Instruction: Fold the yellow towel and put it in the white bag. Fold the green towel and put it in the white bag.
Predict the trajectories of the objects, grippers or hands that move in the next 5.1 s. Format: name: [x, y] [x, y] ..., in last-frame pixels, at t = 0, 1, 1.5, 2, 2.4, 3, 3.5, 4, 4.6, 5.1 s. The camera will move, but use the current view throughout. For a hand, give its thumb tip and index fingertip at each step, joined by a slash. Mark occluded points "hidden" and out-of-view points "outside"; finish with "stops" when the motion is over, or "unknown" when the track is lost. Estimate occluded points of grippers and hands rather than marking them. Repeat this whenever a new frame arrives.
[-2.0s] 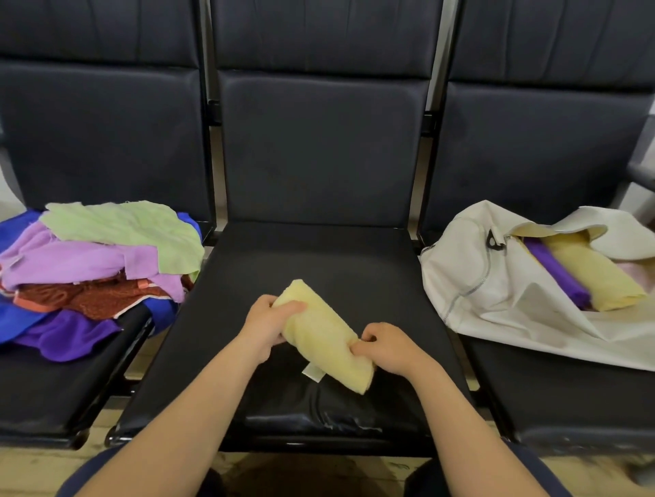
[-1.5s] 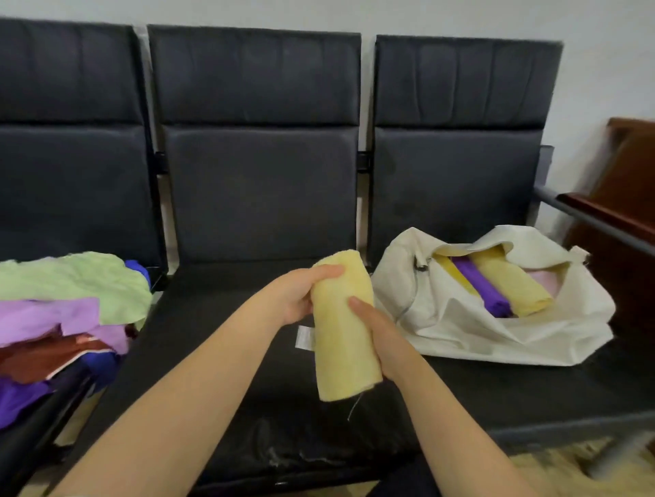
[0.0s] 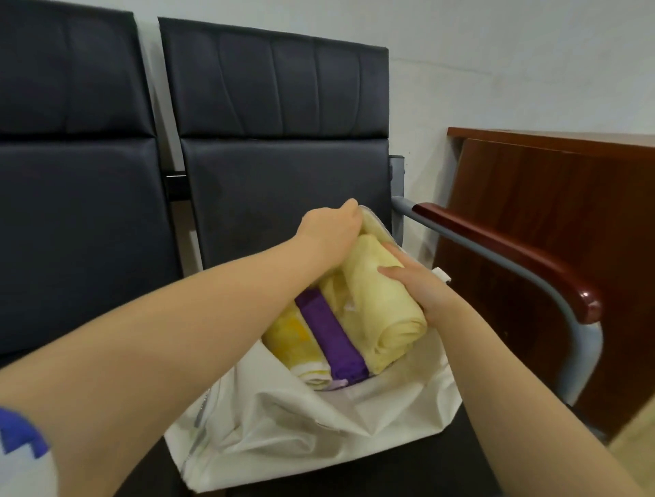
pale yellow towel: [383, 295] [400, 292] [396, 296] stops
white zippered bag: [322, 395] [310, 367] hidden hidden hidden hidden hidden hidden hidden hidden
left hand: [340, 228]/[350, 210] [342, 249]/[354, 227] [334, 290]/[354, 256] [132, 345]/[137, 274] outside outside outside outside unknown
right hand: [374, 267]/[376, 243] [368, 293]/[384, 276] [349, 309]/[352, 294] [156, 331]/[163, 322] outside outside outside outside outside outside

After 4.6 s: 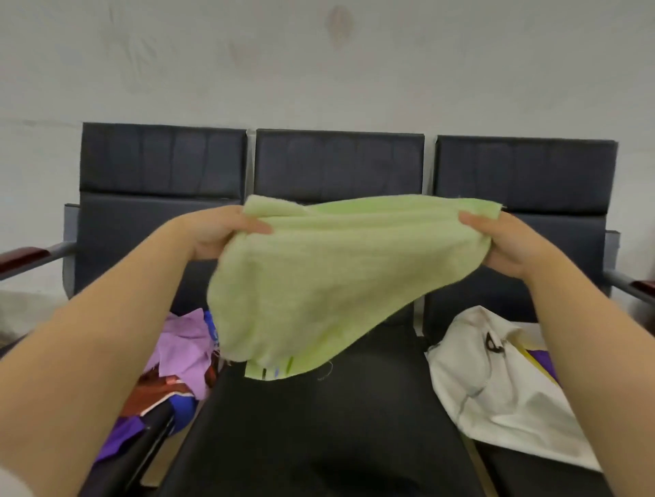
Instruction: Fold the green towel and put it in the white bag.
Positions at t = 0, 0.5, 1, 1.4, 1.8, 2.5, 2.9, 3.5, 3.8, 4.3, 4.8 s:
light green striped towel: [338, 277] [336, 373] [322, 417] [331, 385] [352, 287] [353, 321] [343, 293] [351, 319] [354, 292] [344, 349] [360, 319]
left hand: [274, 240]/[292, 236] [256, 288]/[260, 299] [299, 424]/[280, 415] [263, 315]/[264, 303] [259, 207]/[261, 196] [243, 226]/[248, 210] [245, 211]/[250, 213] [243, 219]/[244, 224] [233, 208]/[246, 210] [318, 244]/[324, 241] [344, 251]/[357, 232]
right hand: [460, 214]/[447, 208] [382, 284]/[385, 289] [381, 406]/[388, 415] [420, 306]/[417, 302] [460, 215]/[455, 197] [446, 226]/[442, 204] [447, 216]/[446, 208] [457, 210]/[456, 231] [458, 204]/[447, 226] [379, 225]/[389, 243] [359, 246]/[353, 234]

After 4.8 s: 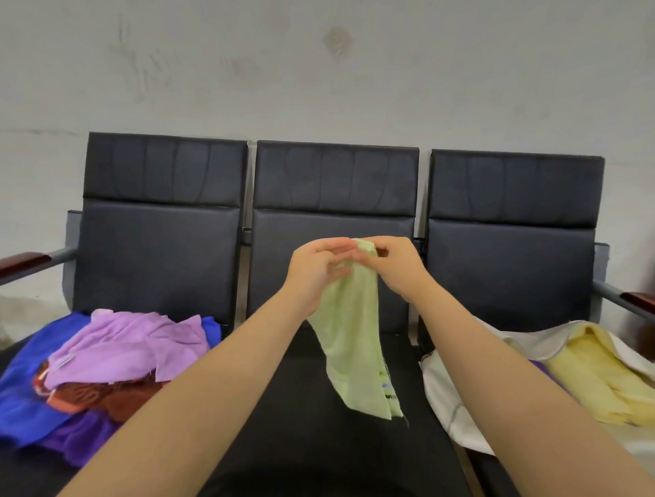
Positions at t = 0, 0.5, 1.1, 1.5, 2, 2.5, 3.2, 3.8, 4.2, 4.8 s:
light green striped towel: [354, 328] [358, 352] [349, 327] [343, 329] [328, 401] [327, 442] [326, 440] [326, 447] [326, 446] [326, 455]
left hand: [338, 261]/[351, 243] [309, 264]/[302, 275] [309, 234]/[309, 241] [312, 231]/[309, 235] [284, 452]/[285, 444] [278, 484]/[281, 491] [302, 472]/[297, 470] [286, 448]/[287, 455] [287, 451]/[279, 441] [288, 445]/[290, 449]
right hand: [353, 256]/[347, 245] [382, 246]/[388, 253] [401, 244]/[408, 254] [387, 238]/[390, 241] [379, 454]/[382, 446] outside [356, 475]/[357, 470] [366, 456]/[368, 459] [362, 461]/[370, 453] [370, 456]/[371, 459]

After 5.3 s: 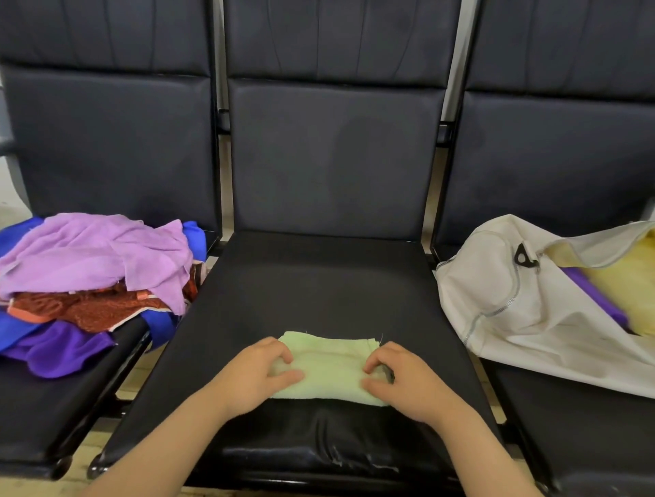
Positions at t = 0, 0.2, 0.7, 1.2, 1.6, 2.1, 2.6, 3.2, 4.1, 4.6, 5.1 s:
light green striped towel: [330, 369] [327, 367] [325, 376] [334, 361] [367, 351] [541, 271] outside [600, 280] [529, 271] hidden hidden
white zippered bag: [553, 313] [553, 313] [553, 313] [553, 313] [553, 313] [553, 313] [528, 331] [548, 329] [579, 316] [585, 314] [597, 319]
left hand: [304, 379]/[293, 364] [293, 380]/[290, 357] [288, 334]/[264, 357] [310, 322]/[293, 337] [370, 319]/[347, 326] [560, 227]/[511, 235] [557, 256]/[531, 253] [555, 279]/[542, 232] [550, 275]/[533, 230] [552, 282]/[529, 233] [544, 294]/[530, 246]
right hand: [361, 382]/[362, 373] [364, 387]/[365, 366] [361, 352]/[368, 345] [350, 364]/[354, 366] [378, 342]/[385, 342] [561, 230]/[539, 249] outside [610, 237]/[590, 253] [526, 235]/[514, 241] [500, 250]/[502, 227] [496, 271]/[500, 232]

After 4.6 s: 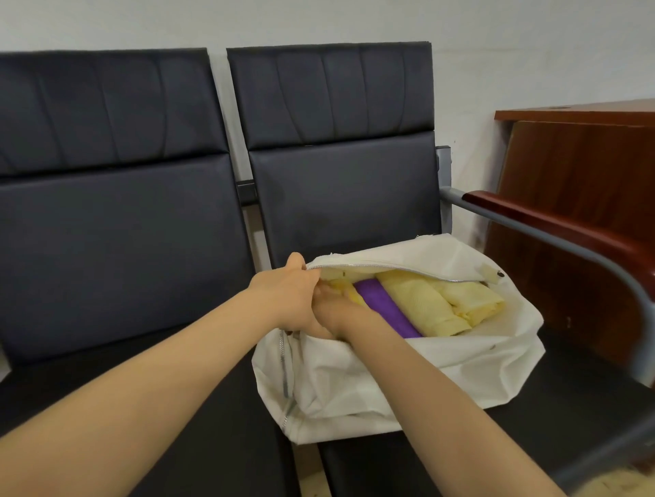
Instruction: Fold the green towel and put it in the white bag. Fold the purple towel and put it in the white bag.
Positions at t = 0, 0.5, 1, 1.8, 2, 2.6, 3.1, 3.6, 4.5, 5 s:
light purple towel: outside outside outside outside outside outside outside [71, 459] [74, 346] [51, 386]
white zippered bag: [399, 343] [400, 351] [394, 350] outside stops
left hand: [332, 339]/[312, 287] [325, 357]/[316, 300] [282, 318]/[276, 295] outside outside outside outside outside outside unknown
right hand: [303, 306]/[308, 278] [300, 333]/[301, 287] [273, 295]/[279, 308] outside outside outside [13, 288]/[18, 288] [139, 431]/[178, 411] [127, 173]/[128, 159] [92, 179]/[126, 141]

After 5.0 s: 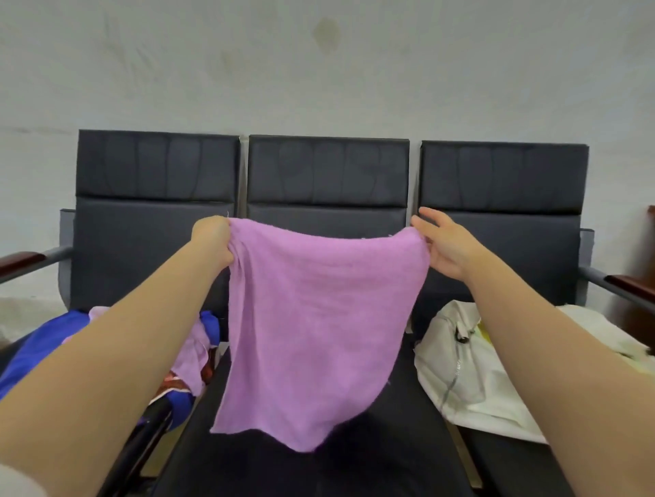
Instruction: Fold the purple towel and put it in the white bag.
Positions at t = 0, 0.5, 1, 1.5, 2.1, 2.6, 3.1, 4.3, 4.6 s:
light purple towel: [317, 328] [316, 336] [319, 337] [319, 344] [311, 316] [307, 324] [322, 308] [330, 343] [329, 314]
right hand: [409, 225]/[415, 207] [421, 244]/[410, 239] [427, 259]/[413, 258] [414, 259]/[406, 254] [419, 242]/[406, 238] [413, 249]/[407, 243] [419, 231]/[412, 230] [332, 220]/[333, 225] [333, 217]/[336, 212]

